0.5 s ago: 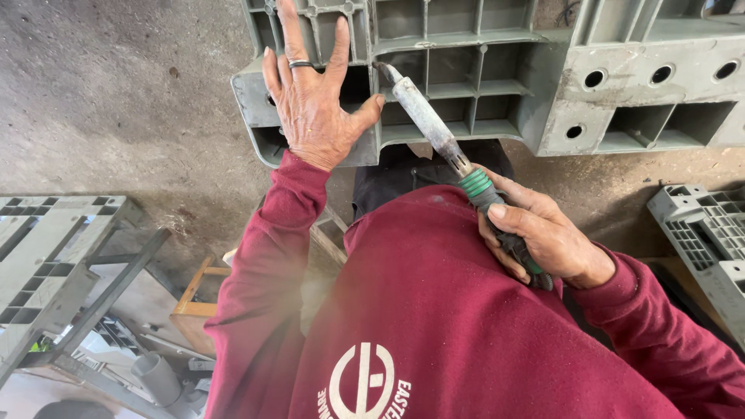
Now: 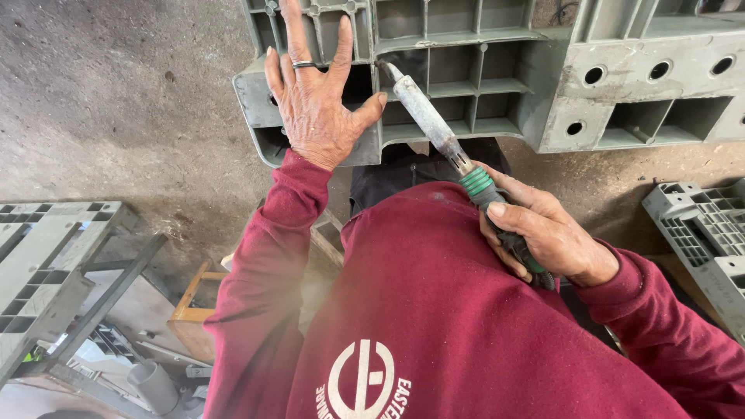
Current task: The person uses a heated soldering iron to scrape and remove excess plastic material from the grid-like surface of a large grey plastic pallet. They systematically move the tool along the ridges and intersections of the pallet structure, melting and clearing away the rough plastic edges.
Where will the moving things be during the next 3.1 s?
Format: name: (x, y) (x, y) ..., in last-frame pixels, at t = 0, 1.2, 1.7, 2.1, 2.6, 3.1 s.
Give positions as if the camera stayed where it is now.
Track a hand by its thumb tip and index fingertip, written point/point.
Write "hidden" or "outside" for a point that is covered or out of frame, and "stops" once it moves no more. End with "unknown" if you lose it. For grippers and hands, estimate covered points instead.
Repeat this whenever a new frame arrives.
soldering iron with green and black handle: (460, 163) (472, 155) (484, 139) (486, 131) (487, 126) (486, 118)
left hand: (383, 100)/(344, 28) (380, 99)/(342, 23) (374, 110)/(342, 29) (373, 114)/(338, 38) stops
right hand: (496, 206)/(465, 167) (501, 210)/(490, 158) (524, 180)/(516, 129) (532, 171)/(518, 122) (532, 164)/(515, 113) (534, 150)/(512, 101)

